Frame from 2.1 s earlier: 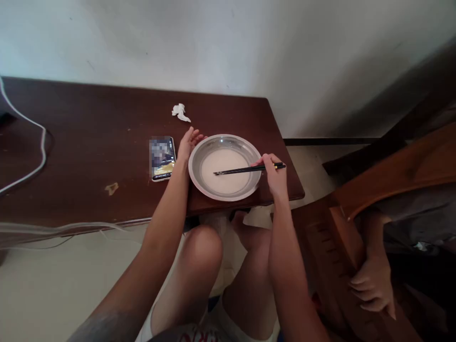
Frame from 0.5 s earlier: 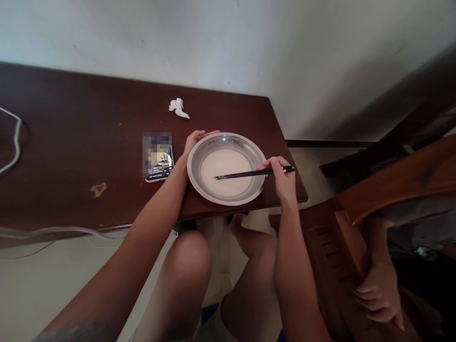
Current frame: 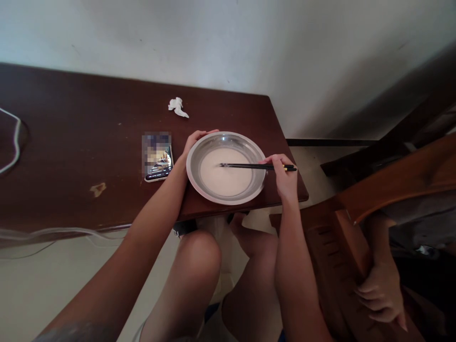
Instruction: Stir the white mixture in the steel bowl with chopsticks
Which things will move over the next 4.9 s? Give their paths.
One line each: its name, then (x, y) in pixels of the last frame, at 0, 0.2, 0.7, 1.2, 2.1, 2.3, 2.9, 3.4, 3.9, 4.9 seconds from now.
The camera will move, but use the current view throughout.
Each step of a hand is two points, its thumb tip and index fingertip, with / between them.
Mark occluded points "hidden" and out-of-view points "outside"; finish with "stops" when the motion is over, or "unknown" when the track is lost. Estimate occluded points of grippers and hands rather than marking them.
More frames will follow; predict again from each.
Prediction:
pair of black chopsticks: (258, 166) (267, 172) (258, 172) (255, 170) (256, 168) (268, 169) (257, 170) (255, 167) (259, 165) (268, 166)
right hand: (277, 156)/(267, 163) (285, 155)/(276, 165) (278, 156)/(269, 166) (274, 156)/(266, 163) (274, 156)/(266, 164) (289, 154)/(278, 163) (276, 156)/(267, 164) (272, 156)/(265, 163) (276, 155)/(267, 163) (287, 154)/(275, 163)

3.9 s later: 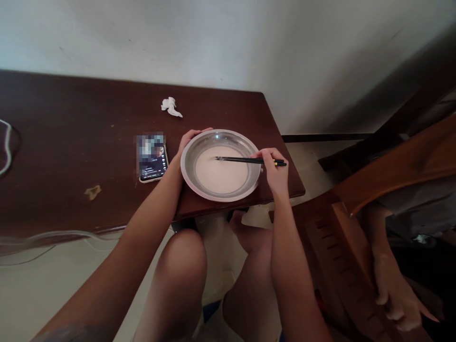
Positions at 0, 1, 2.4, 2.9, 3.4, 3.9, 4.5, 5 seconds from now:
right hand: (268, 150)/(259, 158) (278, 149)/(268, 158) (275, 150)/(266, 160) (269, 150)/(261, 160) (265, 151)/(257, 160) (262, 152)/(254, 159) (276, 149)/(266, 159) (278, 149)/(267, 160)

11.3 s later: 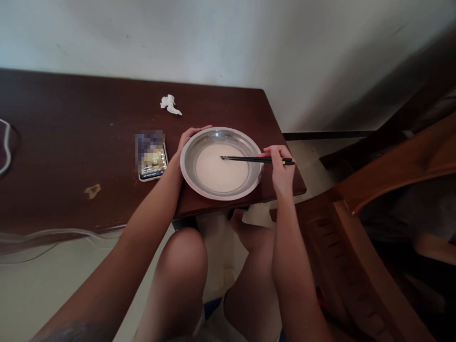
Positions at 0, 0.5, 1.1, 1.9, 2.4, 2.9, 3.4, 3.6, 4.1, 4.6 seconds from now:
pair of black chopsticks: (258, 160) (260, 163) (248, 163) (248, 165) (252, 160) (261, 162) (262, 165) (250, 163) (255, 160) (261, 162)
right hand: (274, 147)/(266, 152) (279, 147)/(267, 155) (264, 150)/(257, 154) (265, 151)/(257, 157) (268, 149)/(260, 156) (278, 147)/(268, 155) (281, 146)/(270, 156) (267, 149)/(259, 155) (271, 148)/(262, 154) (279, 147)/(269, 155)

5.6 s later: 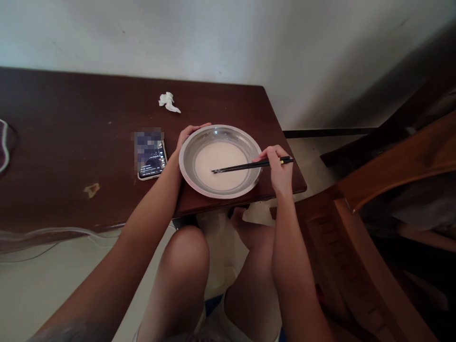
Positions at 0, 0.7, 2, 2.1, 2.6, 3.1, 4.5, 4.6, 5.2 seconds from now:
pair of black chopsticks: (253, 165) (264, 162) (265, 160) (267, 166) (269, 162) (263, 165) (245, 165) (250, 159) (260, 164)
right hand: (271, 146)/(262, 157) (282, 145)/(271, 155) (289, 139)/(278, 149) (293, 141)/(281, 152) (297, 136)/(282, 149) (287, 138)/(273, 153) (266, 144)/(256, 156) (269, 143)/(259, 154) (281, 142)/(268, 156)

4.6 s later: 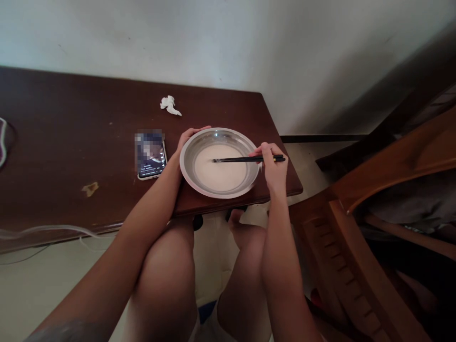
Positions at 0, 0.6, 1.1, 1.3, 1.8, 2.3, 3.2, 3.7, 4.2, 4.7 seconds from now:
pair of black chopsticks: (249, 159) (259, 164) (252, 166) (251, 157) (258, 161) (261, 164) (257, 166) (249, 163) (249, 160) (255, 160)
right hand: (267, 143)/(258, 154) (279, 143)/(267, 156) (272, 143)/(263, 157) (269, 143)/(260, 153) (279, 143)/(267, 155) (281, 142)/(268, 156) (277, 143)/(266, 157) (268, 144)/(258, 155) (267, 145)/(258, 155) (273, 144)/(263, 156)

